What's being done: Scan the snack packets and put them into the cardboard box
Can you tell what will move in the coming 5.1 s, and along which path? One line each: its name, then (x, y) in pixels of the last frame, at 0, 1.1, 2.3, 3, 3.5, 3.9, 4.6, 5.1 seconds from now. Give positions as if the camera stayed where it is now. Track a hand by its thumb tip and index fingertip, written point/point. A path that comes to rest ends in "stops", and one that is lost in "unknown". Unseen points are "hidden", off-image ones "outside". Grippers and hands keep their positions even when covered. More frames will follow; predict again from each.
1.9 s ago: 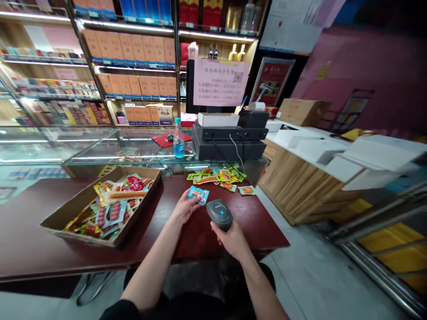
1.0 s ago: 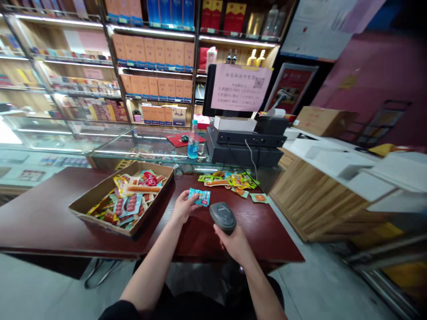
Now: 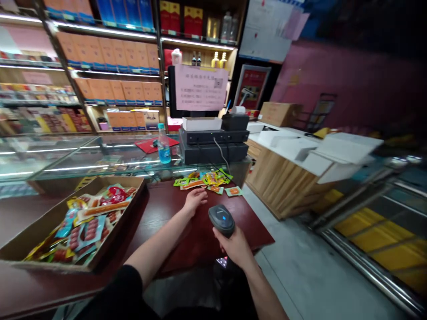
gray barcode scanner: (222, 220) (226, 224) (197, 229) (194, 223) (234, 219) (250, 214) (227, 219) (224, 222)
green snack packet: hidden (201, 204) (178, 210) (87, 201) hidden hidden hidden hidden
pale green and orange snack packet: (233, 191) (233, 191) (233, 191) (233, 191) (233, 191) (233, 191) (233, 191) (202, 204)
long orange sausage packet: (192, 185) (192, 185) (192, 185) (192, 185) (192, 185) (178, 192) (145, 207) (144, 208)
left hand: (208, 192)/(205, 191) (201, 208)/(196, 203) (178, 209)/(173, 208) (95, 208)/(99, 205) (207, 199)/(209, 194) (227, 185)/(230, 180) (188, 211)/(193, 202) (203, 217)/(206, 208)
right hand: (214, 228)/(217, 234) (219, 232)/(221, 236) (190, 239)/(192, 238) (187, 234)/(193, 235) (227, 227)/(231, 232) (241, 216)/(243, 216) (220, 225)/(221, 227) (217, 231)/(218, 230)

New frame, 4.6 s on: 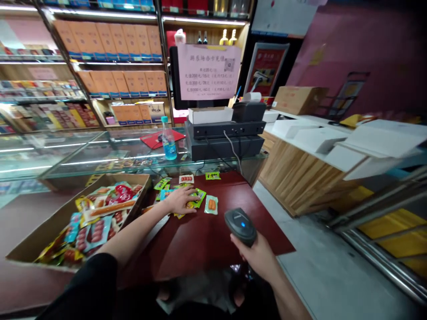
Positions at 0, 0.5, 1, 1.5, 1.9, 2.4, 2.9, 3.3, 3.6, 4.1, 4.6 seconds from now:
gray barcode scanner: (240, 226) (237, 231) (221, 232) (209, 223) (204, 216) (200, 212) (200, 213) (194, 211) (179, 208) (209, 214) (230, 219)
pale green and orange snack packet: (211, 204) (211, 205) (186, 203) (181, 201) (176, 196) (172, 193) (173, 194) (153, 196) (68, 200) hidden hidden
left hand: (196, 213)/(200, 203) (211, 219)/(215, 209) (199, 202)/(194, 200) (189, 199)/(186, 199) (184, 194)/(180, 197) (184, 192)/(179, 198) (183, 190)/(179, 196) (161, 190)/(156, 195) (80, 199)/(85, 206) (178, 199)/(175, 197) (190, 197)/(192, 192)
right hand: (232, 234)/(233, 234) (229, 242)/(230, 238) (213, 244)/(214, 241) (202, 237)/(203, 234) (197, 225)/(199, 227) (192, 222)/(195, 227) (194, 225)/(197, 230) (187, 222)/(192, 227) (172, 222)/(179, 225) (202, 224)/(205, 232) (225, 228)/(227, 225)

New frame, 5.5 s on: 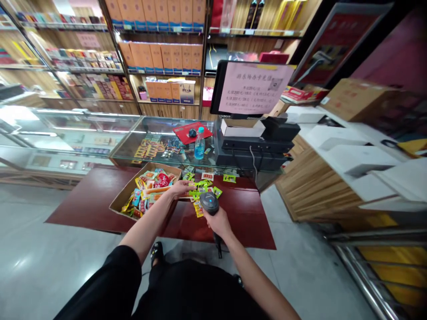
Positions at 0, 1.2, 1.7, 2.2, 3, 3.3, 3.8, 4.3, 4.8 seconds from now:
gray barcode scanner: (209, 203) (212, 202) (228, 206) (219, 201) (228, 199) (232, 204) (212, 197) (213, 193) (221, 185)
green snack packet: hidden hidden hidden (195, 188) (216, 184) (220, 189) (169, 187) hidden hidden
left hand: (199, 189)/(196, 186) (182, 177)/(181, 178) (198, 207)/(194, 205) (201, 195)/(193, 193) (215, 185)/(210, 186) (219, 189)/(213, 190) (168, 187)/(165, 189) (177, 185)/(176, 186) (196, 186)/(189, 182)
right hand: (203, 209)/(205, 210) (207, 209)/(209, 209) (226, 214)/(227, 215) (217, 207)/(218, 205) (225, 206)/(225, 206) (229, 211)/(229, 211) (210, 207)/(212, 208) (210, 201)/(212, 203) (219, 191)/(219, 189)

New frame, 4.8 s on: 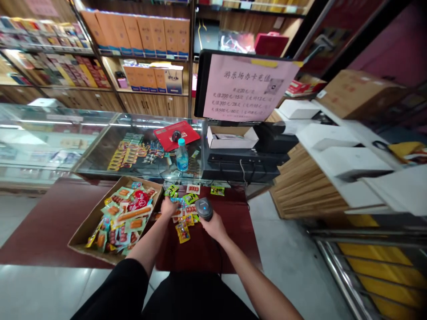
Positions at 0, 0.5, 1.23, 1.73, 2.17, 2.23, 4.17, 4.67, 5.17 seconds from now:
gray barcode scanner: (204, 209) (202, 213) (207, 221) (192, 217) (177, 214) (179, 211) (198, 221) (195, 225) (185, 224)
blue snack packet: (176, 202) (181, 203) (190, 207) (151, 210) hidden hidden hidden hidden hidden
green snack packet: hidden hidden hidden hidden (190, 203) (190, 203) (184, 208) (170, 212) (154, 217)
right hand: (201, 218)/(202, 214) (199, 222)/(200, 218) (205, 232)/(206, 228) (187, 228)/(189, 224) (174, 222)/(176, 218) (177, 221)/(178, 217) (195, 232)/(197, 228) (191, 237)/(193, 231) (182, 235)/(184, 230)

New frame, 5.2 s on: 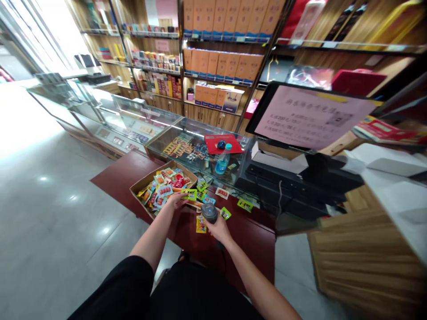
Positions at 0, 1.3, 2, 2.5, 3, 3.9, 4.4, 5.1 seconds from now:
gray barcode scanner: (209, 212) (237, 212) (242, 219) (226, 213) (219, 213) (219, 211) (229, 214) (238, 220)
green snack packet: (225, 213) (225, 213) (226, 211) (214, 198) hidden hidden hidden hidden
left hand: (188, 194)/(185, 192) (219, 206)/(219, 202) (223, 212)/(222, 208) (216, 201)/(214, 198) unknown
right hand: (205, 220)/(207, 217) (231, 217)/(232, 218) (236, 224)/(237, 226) (220, 221)/(221, 223) (214, 221)/(216, 223) (214, 218)/(215, 221) (223, 220)/(224, 223) (231, 225)/(233, 227)

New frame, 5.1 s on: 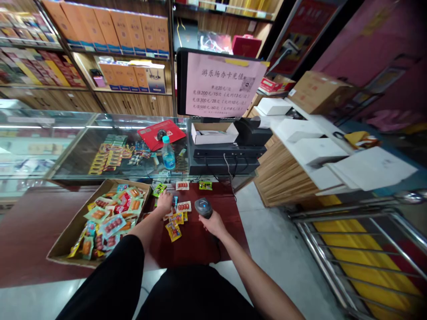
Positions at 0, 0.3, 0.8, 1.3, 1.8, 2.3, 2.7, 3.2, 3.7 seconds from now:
gray barcode scanner: (204, 208) (200, 209) (186, 202) (185, 204) (185, 203) (182, 202) (175, 198) (182, 192) (197, 189)
blue snack packet: (175, 200) (176, 199) (170, 194) (171, 197) (169, 197) (157, 200) hidden hidden hidden
left hand: (171, 205)/(174, 200) (173, 203)/(174, 199) (174, 194)/(168, 195) (172, 195)/(165, 196) (170, 196)/(161, 196) (158, 196)/(150, 198) (98, 204)/(94, 208) (162, 193)/(157, 193) (180, 191)/(184, 184)
right hand: (200, 217)/(202, 218) (197, 218)/(199, 218) (180, 212)/(183, 209) (180, 213)/(182, 212) (180, 213)/(180, 212) (177, 211)/(178, 211) (172, 207)/(172, 208) (178, 201)/(178, 202) (192, 195)/(192, 197)

